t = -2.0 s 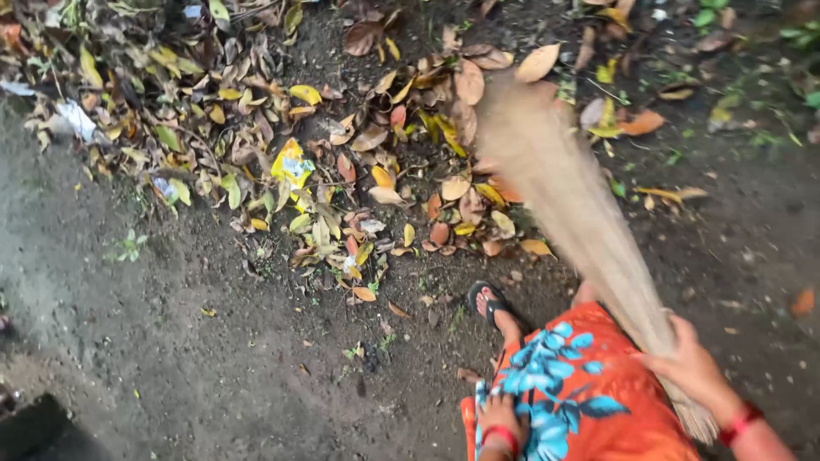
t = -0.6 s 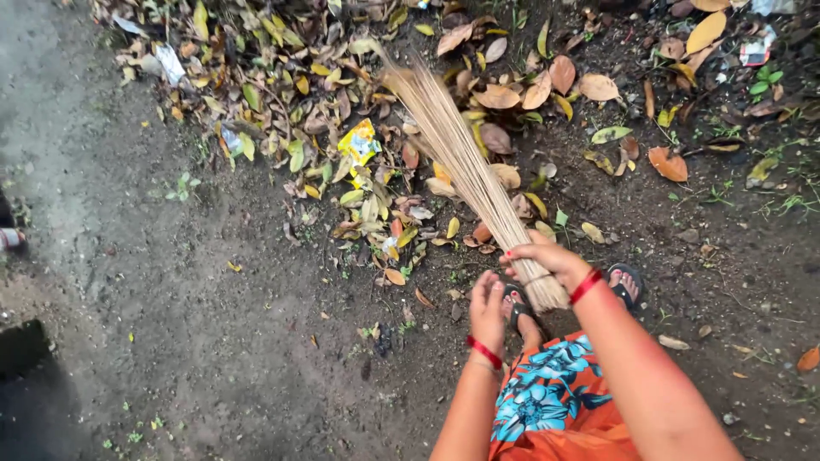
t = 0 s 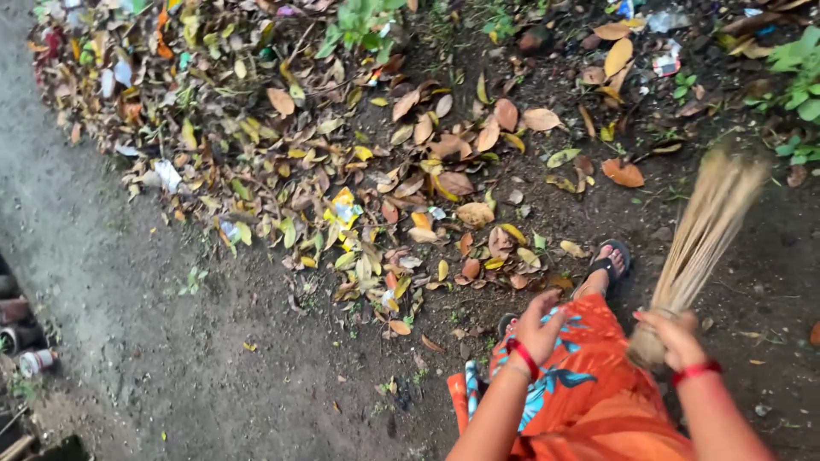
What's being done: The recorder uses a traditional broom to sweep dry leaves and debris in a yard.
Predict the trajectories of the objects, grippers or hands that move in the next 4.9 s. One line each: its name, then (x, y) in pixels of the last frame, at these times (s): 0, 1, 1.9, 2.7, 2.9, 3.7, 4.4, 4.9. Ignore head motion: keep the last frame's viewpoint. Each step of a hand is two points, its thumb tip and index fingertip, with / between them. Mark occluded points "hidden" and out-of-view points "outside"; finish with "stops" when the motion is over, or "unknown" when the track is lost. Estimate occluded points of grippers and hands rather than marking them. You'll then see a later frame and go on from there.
straw hand broom: (692, 256) (636, 204) (592, 145) outside (813, 151) outside outside outside
left hand: (562, 315)/(552, 295) (585, 287)/(580, 277) (636, 209)/(627, 189) (765, 165)/(761, 148) (742, 138)/(734, 126) outside/(817, 65) outside outside
right hand: (633, 311)/(649, 300) (625, 268)/(622, 264) (660, 274)/(663, 242) outside (813, 213)/outside outside outside outside

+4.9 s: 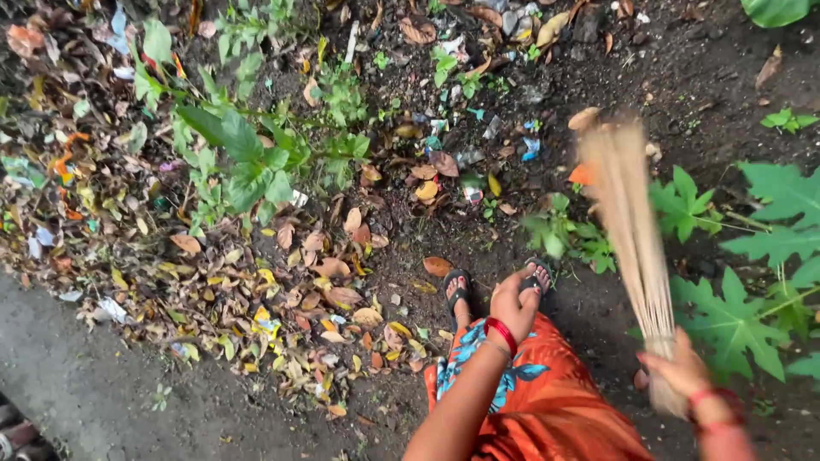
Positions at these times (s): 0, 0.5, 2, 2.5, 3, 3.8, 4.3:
straw hand broom: (638, 262) (565, 230) (461, 291) (475, 241) (401, 275) (414, 352) (343, 319)
left hand: (533, 292)/(529, 271) (522, 289)/(517, 270) (392, 359)/(384, 343) (364, 371)/(357, 356) (361, 364)/(352, 351) (331, 387)/(326, 377) (328, 388)/(320, 379)
right hand: (633, 352)/(659, 324) (625, 310)/(629, 260) (473, 350)/(477, 338) (476, 320)/(495, 287) (432, 346)/(438, 309) (408, 386)/(411, 389) (383, 378)/(386, 365)

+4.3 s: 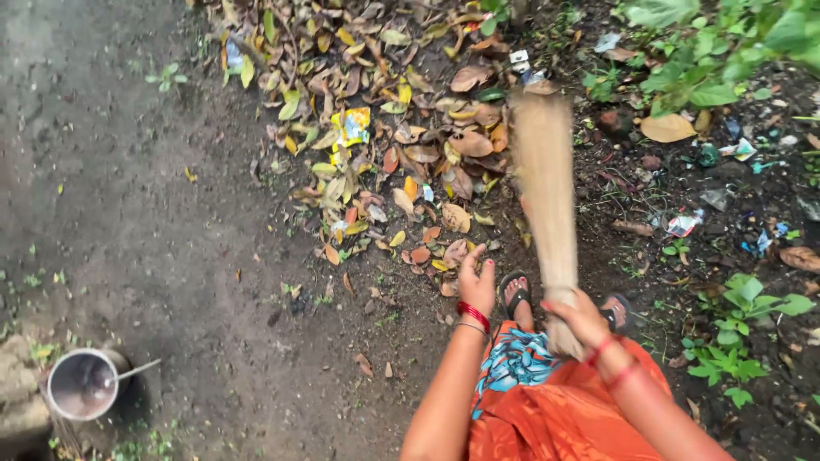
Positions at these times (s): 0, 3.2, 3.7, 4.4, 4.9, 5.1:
straw hand broom: (553, 220) (466, 244) (475, 244) (492, 238) (469, 228) (474, 258)
left hand: (488, 261)/(481, 247) (504, 278)/(513, 280) (512, 272)/(522, 275) (549, 279)/(548, 278) (523, 270)/(506, 270) (518, 298)/(500, 305)

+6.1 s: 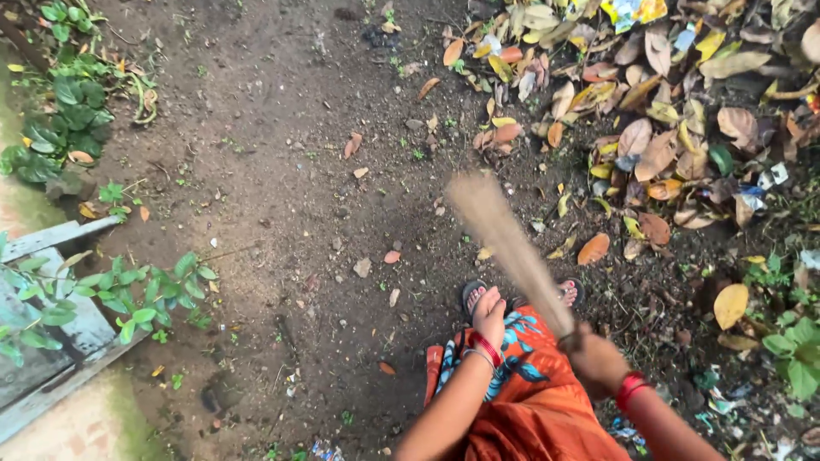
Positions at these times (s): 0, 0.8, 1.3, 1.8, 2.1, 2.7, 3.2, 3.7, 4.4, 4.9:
straw hand broom: (523, 266) (524, 238) (716, 125) (447, 183) (588, 121) (428, 126) (653, 34) (380, 126) outside (396, 78)
yellow plastic wrapper: (633, 10) (633, 10) (633, 10) (633, 10) (633, 10) (633, 10) outside hidden hidden outside
left hand: (502, 301)/(497, 288) (511, 293)/(507, 280) (512, 281)/(508, 270) (493, 215)/(488, 205) (477, 189)/(475, 180) (448, 157)/(442, 147) (443, 150)/(440, 141) (397, 162)/(385, 157) (428, 133)/(418, 125) (414, 117)/(395, 113)
right hand: (575, 334)/(592, 328) (559, 312)/(580, 304) (673, 193)/(693, 196) (498, 241)/(515, 223) (592, 180)/(609, 182) (464, 181)/(478, 169) (620, 96)/(638, 98) (413, 175)/(431, 159) (541, 85)/(557, 82) (430, 109)/(441, 109)

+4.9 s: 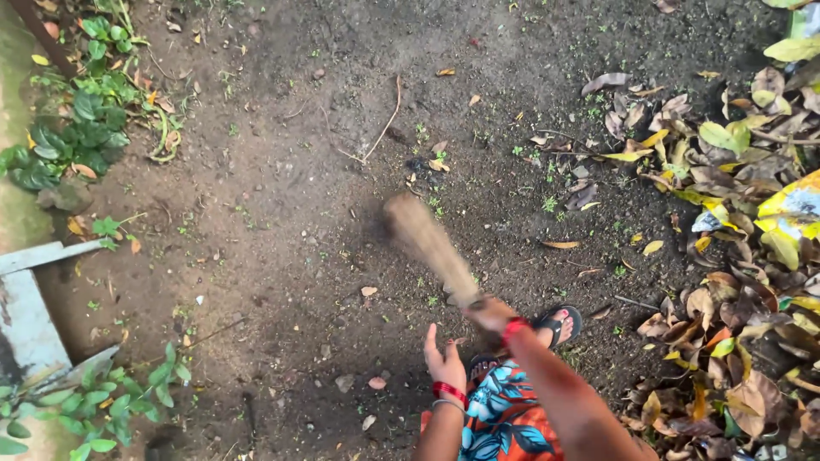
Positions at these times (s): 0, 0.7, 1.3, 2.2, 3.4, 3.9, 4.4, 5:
straw hand broom: (442, 259) (552, 262) (473, 192) (623, 153) hidden hidden (539, 104) outside
left hand: (453, 340)/(434, 324) (515, 309)/(508, 288) (429, 267)/(418, 250) (446, 240)/(437, 221) (530, 223)/(525, 204) (504, 226)/(497, 209) (493, 242)/(488, 222) (601, 227)/(604, 208)
right hand: (469, 313)/(479, 304) (591, 324)/(606, 308) (478, 272)/(502, 259) (559, 227)/(582, 223) unknown

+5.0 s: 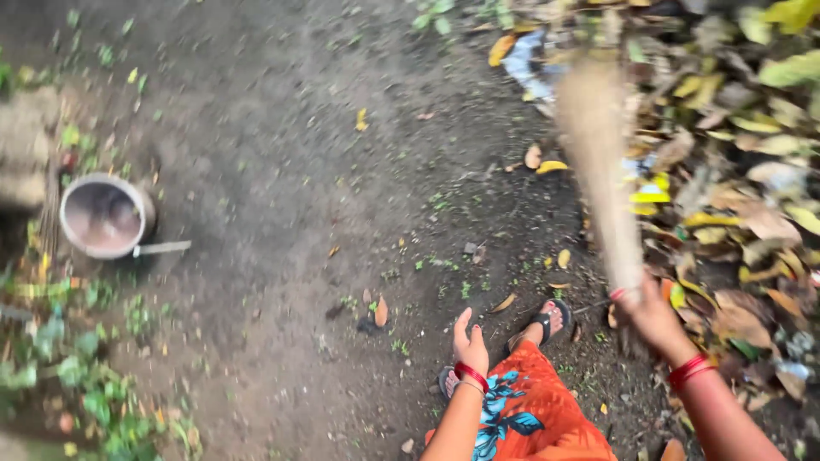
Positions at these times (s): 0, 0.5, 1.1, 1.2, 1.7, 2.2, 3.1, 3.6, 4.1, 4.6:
straw hand broom: (610, 205) (754, 187) (730, 252) (797, 203) (757, 191) (639, 394) (738, 220) (720, 131) (650, 325) (742, 227)
yellow plastic wrapper: (644, 190) (644, 190) (671, 151) (750, 84) outside stops
left hand: (474, 328)/(467, 312) (519, 305)/(516, 288) (578, 244)/(582, 226) (576, 235)/(583, 219) (604, 192)/(612, 178) (575, 377)/(568, 379) (652, 203)/(659, 197) (644, 130)/(643, 137) (601, 267)/(608, 267) (622, 230)/(638, 223)
right hand: (623, 289)/(646, 264) (743, 260)/(780, 243) (727, 322)/(754, 304) (774, 288)/(809, 273) (688, 260)/(731, 263) (557, 375)/(559, 368) (623, 200)/(639, 222) (633, 129)/(640, 139) (561, 296)/(571, 315) (650, 235)/(654, 247)

